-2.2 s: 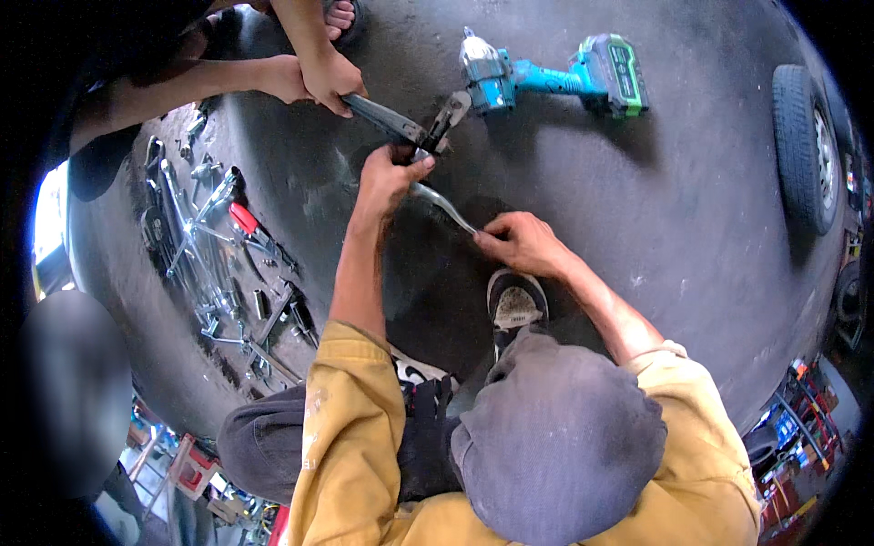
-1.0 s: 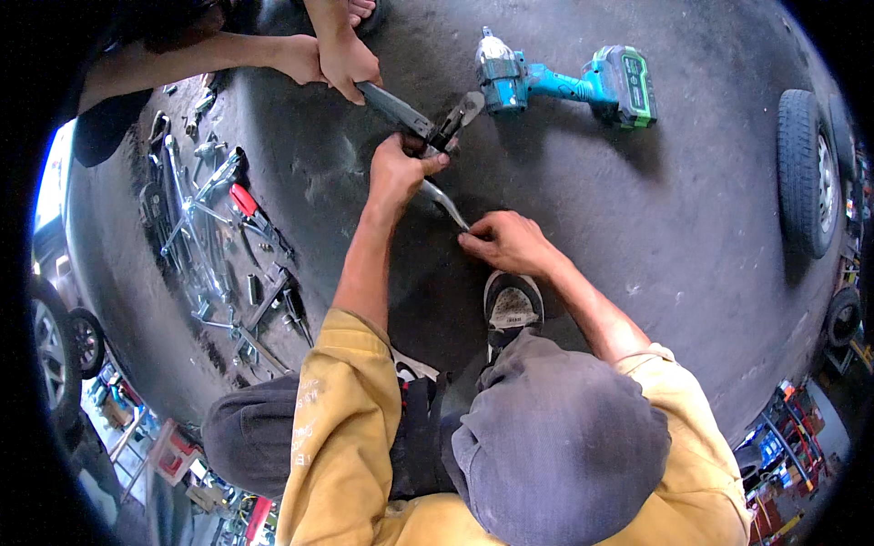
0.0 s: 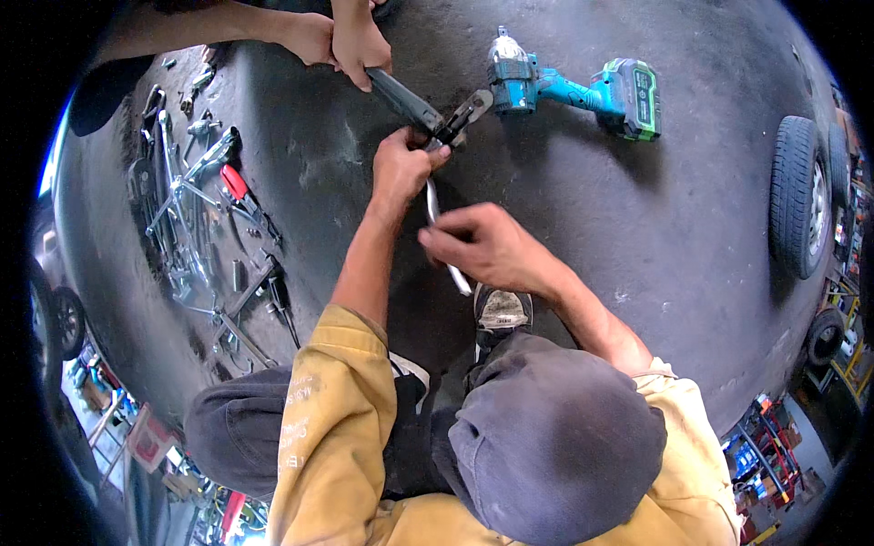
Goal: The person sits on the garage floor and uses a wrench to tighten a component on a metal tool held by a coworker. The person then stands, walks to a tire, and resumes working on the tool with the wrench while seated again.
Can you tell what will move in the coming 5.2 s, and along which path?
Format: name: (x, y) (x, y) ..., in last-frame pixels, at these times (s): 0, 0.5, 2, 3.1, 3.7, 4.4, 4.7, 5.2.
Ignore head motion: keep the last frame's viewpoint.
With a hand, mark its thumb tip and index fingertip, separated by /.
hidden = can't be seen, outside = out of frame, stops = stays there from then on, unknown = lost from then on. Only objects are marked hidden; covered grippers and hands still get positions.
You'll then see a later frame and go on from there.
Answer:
silver ratchet wrench with socket: (437, 221) (422, 215) (457, 198) (437, 213) (506, 218) (637, 377) (581, 509) (568, 536)
left hand: (447, 149)/(430, 143) (448, 150)/(428, 135) (454, 143)/(439, 147) (444, 132)/(441, 148) (449, 133)/(443, 153) (257, 364)/(247, 322) (235, 448)/(232, 431) (382, 524)/(352, 491)
right hand: (425, 241)/(439, 256) (414, 252)/(425, 249) (449, 212)/(464, 189) (432, 230)/(448, 217) (488, 230)/(503, 220) (551, 440)/(632, 382) (509, 528)/(567, 488) (501, 538)/(535, 517)

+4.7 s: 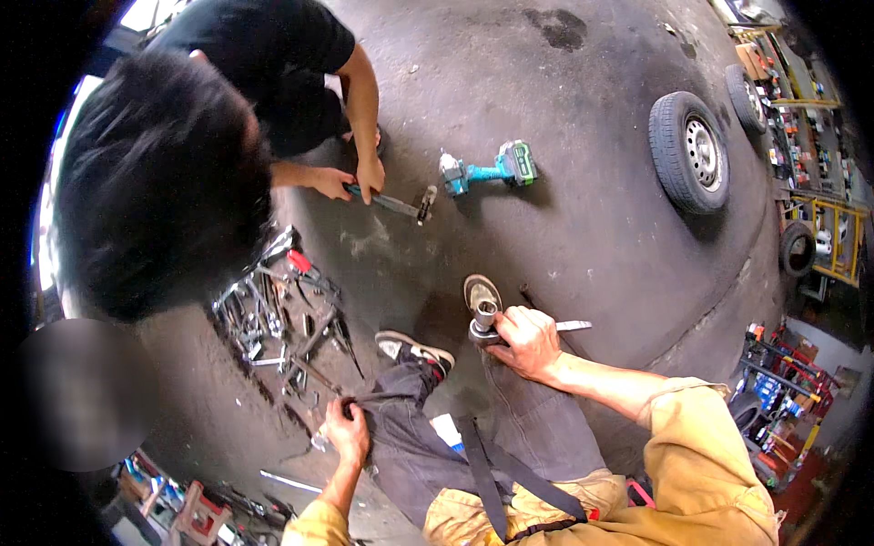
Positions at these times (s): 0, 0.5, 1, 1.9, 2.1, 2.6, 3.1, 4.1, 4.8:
silver ratchet wrench with socket: (508, 329) (542, 388) (585, 372) (500, 146) (477, 59) outside hidden hidden hidden
left hand: (354, 407)/(349, 401) (447, 433)/(424, 423) (319, 459)/(331, 462) (159, 315)/(177, 327) (181, 301)/(196, 315) (141, 153)/(141, 175) unknown
right hand: (492, 351)/(494, 314) (507, 395)/(518, 377) (569, 385)/(585, 375) (473, 143)/(496, 159) (450, 62)/(478, 76) outside unknown

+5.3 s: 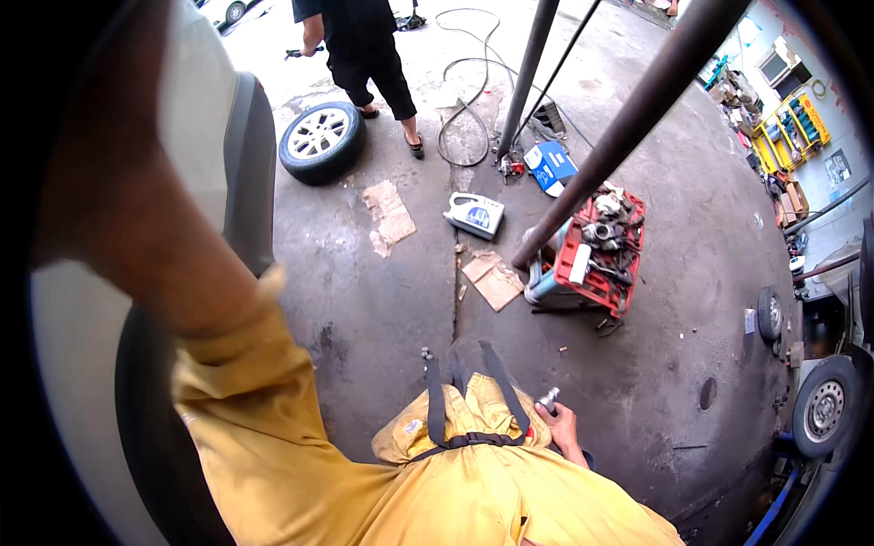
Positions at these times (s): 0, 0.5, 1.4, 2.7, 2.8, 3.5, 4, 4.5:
silver ratchet wrench with socket: (549, 404) (499, 176) hidden (303, 61) (292, 68) (208, 109) (220, 94) (214, 107)
right hand: (536, 405)/(543, 410) (489, 181)/(498, 178) (447, 95)/(455, 99) (300, 65)/(305, 64) (291, 70)/(295, 69) (208, 109)/(211, 109) (221, 96)/(223, 95) (214, 107)/(216, 108)

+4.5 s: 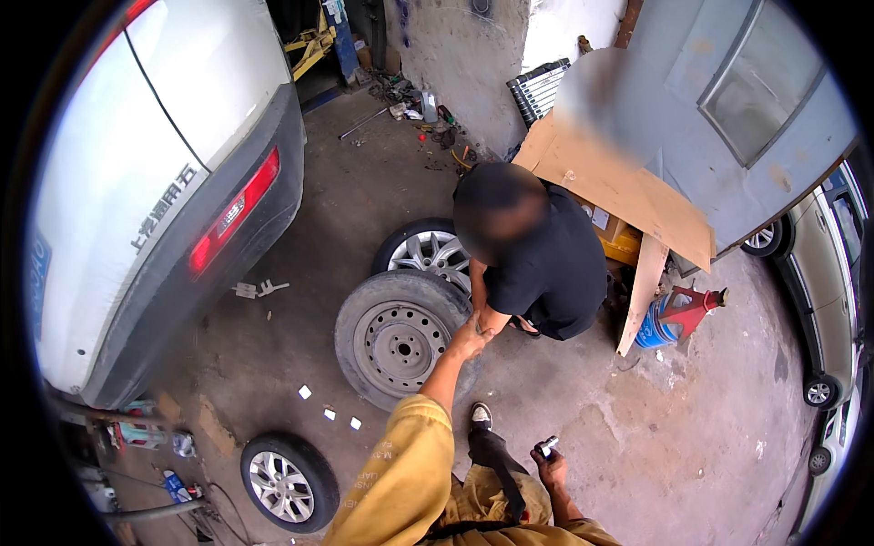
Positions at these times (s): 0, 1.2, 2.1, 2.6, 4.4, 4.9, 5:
silver ratchet wrench with socket: (545, 449) (501, 527) (377, 534) (382, 511) (345, 530) (354, 529) (353, 528)
left hand: (495, 331)/(476, 312) (312, 518)/(316, 526) (285, 454)/(279, 452) (296, 447)/(296, 440) (370, 516)/(384, 514) (367, 507)/(381, 504) (367, 506)/(381, 503)
right hand: (533, 453)/(540, 451) (488, 529)/(494, 529) (367, 531)/(377, 532) (371, 506)/(378, 508) (319, 522)/(325, 522) (327, 519)/(334, 519) (327, 518)/(333, 517)

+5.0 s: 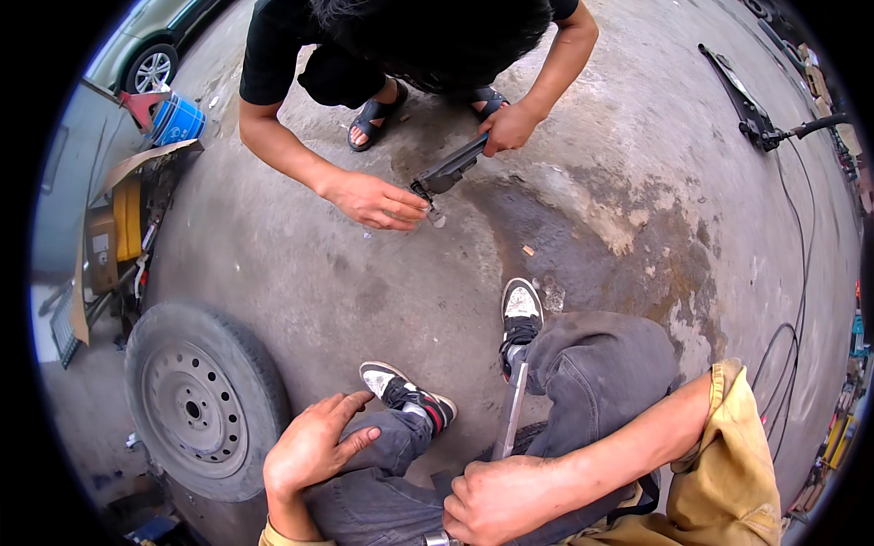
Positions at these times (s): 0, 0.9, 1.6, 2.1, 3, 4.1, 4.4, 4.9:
silver ratchet wrench with socket: (507, 440) (492, 410) (534, 276) (499, 318) (459, 324) (461, 313) stops
left hand: (379, 436)/(368, 398) (370, 415)/(360, 384) (406, 336)/(394, 322) (467, 303)/(470, 295) (444, 283)/(464, 300) (453, 276)/(464, 283) (443, 284)/(462, 277) (453, 275)/(464, 287)
right hand: (478, 530)/(474, 512) (470, 482)/(465, 471) (515, 339)/(511, 308) (499, 334)/(503, 317) (536, 226)/(528, 239) (517, 246)/(513, 263) stops

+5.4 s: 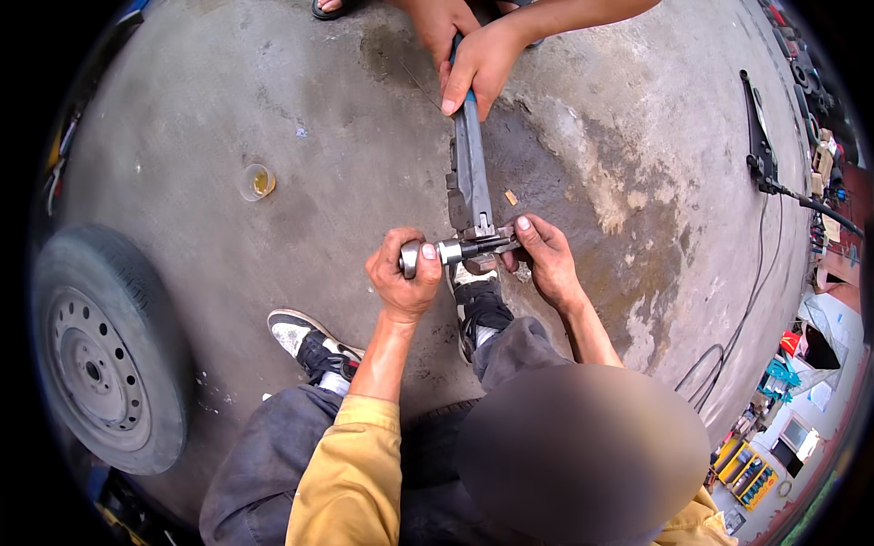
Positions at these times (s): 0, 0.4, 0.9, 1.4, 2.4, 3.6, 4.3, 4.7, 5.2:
silver ratchet wrench with socket: (411, 257) (401, 297) (404, 267) (412, 296) (413, 258) (411, 297) (408, 300) (411, 306) (412, 279)
left hand: (434, 240)/(420, 237) (411, 214)/(422, 248) (414, 230)/(408, 231) (425, 237)/(416, 244) (421, 241)/(416, 211) (418, 213)/(427, 234) (411, 227)/(413, 243) (410, 217)/(423, 240) (394, 239)/(407, 229)
right hand: (525, 215)/(506, 236) (513, 203)/(503, 224) (507, 207)/(495, 229) (506, 201)/(494, 222) (513, 201)/(501, 222) (512, 239)/(509, 219) (519, 221)/(512, 199) (520, 221)/(509, 211) (516, 224)/(504, 215)

